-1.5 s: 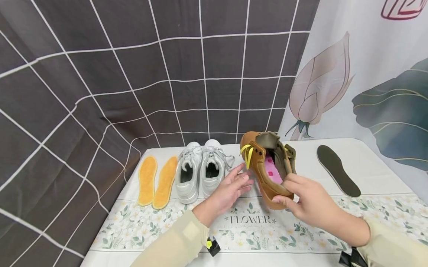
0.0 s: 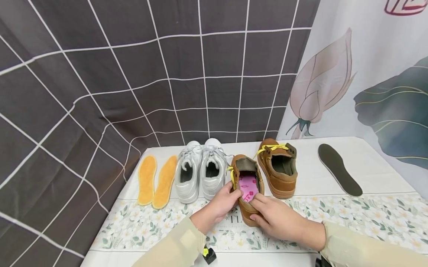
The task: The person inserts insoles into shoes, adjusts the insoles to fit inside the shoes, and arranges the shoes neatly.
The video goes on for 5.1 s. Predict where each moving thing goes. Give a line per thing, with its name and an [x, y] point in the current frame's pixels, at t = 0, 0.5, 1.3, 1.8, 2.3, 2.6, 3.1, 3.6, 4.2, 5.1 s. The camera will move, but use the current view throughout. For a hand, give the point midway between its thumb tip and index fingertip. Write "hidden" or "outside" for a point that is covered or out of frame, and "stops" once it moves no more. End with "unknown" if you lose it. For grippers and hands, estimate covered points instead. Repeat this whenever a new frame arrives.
left hand: [246, 188] [245, 186] [245, 186] [242, 182] [238, 179] [237, 177] [236, 179] stops
right hand: [251, 211] [250, 211] [250, 211] [254, 213] [253, 213] [253, 213] [290, 175] [333, 159] [338, 166] [332, 166]

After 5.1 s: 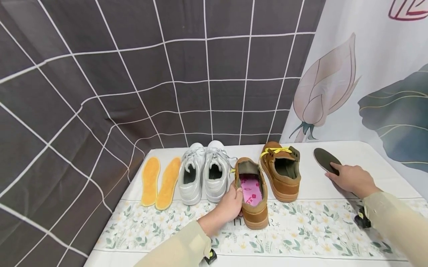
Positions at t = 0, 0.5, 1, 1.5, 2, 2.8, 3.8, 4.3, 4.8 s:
dark olive insole: [338, 171] [338, 170] [342, 176] [343, 176] [336, 170] [296, 187] [271, 206] [266, 204] [258, 200]
right hand: [335, 170] [337, 170] [342, 175] [344, 176] [334, 167] [292, 183] [266, 201] [263, 199] [258, 194]

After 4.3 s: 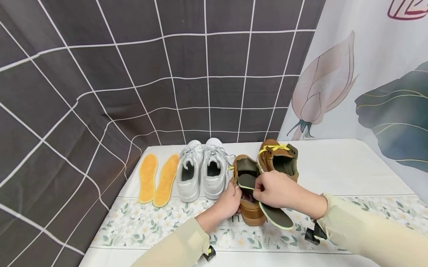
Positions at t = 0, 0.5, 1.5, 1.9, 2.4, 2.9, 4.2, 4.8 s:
dark olive insole: [265, 201] [257, 196] [252, 197] [250, 195] [253, 193] [253, 194] [248, 191] [249, 192]
right hand: [262, 196] [257, 191] [248, 183] [247, 181] [249, 184] [249, 184] [249, 191] [255, 195]

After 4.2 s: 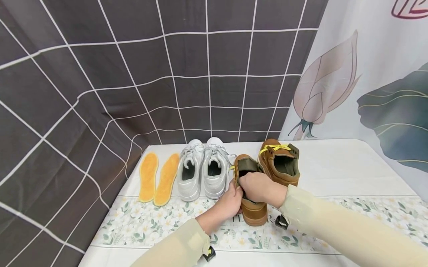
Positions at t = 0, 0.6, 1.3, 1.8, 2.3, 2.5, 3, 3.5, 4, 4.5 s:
brown suede shoe with yellow laces: [251, 190] [251, 190] [251, 190] [250, 189] [250, 189] [250, 189] [251, 189] [252, 187] [263, 170] [287, 153]
dark olive insole: [249, 191] [249, 192] [249, 192] [248, 186] [250, 187] [250, 187] [251, 187] [252, 184] [266, 168] [293, 150]
left hand: [242, 181] [242, 181] [243, 181] [241, 180] [241, 181] [242, 180] [242, 180] [243, 179] [247, 171] [247, 172]
right hand: [249, 191] [256, 194] [253, 191] [246, 190] [257, 215] [255, 215] [258, 220] [260, 215] [276, 202] [302, 183]

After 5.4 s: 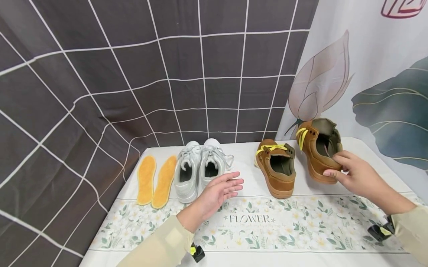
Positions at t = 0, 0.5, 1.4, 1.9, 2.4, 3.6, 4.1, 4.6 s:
brown suede shoe with yellow laces: [320, 151] [311, 163] [304, 167] stops
dark olive insole: [324, 147] [313, 159] [306, 163] stops
left hand: [238, 179] [238, 181] [239, 184] [236, 186] [232, 188] [210, 181] [202, 177] [200, 175]
right hand: [333, 175] [320, 182] [313, 188] [314, 180] [312, 177] [258, 185] [234, 186] [218, 185]

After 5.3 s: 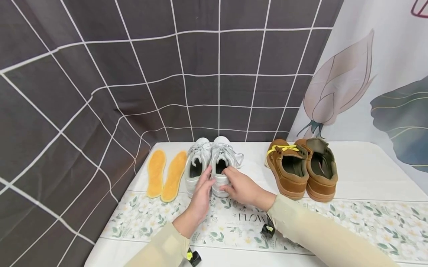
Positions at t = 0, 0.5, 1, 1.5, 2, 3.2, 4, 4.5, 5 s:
white sneaker: [223, 166] [226, 169] [235, 172] [245, 178] stops
left hand: [215, 173] [216, 174] [230, 175] [239, 181] stops
right hand: [223, 184] [229, 189] [240, 196] [249, 203] [249, 204] [249, 169] [249, 170] [253, 164] [251, 168]

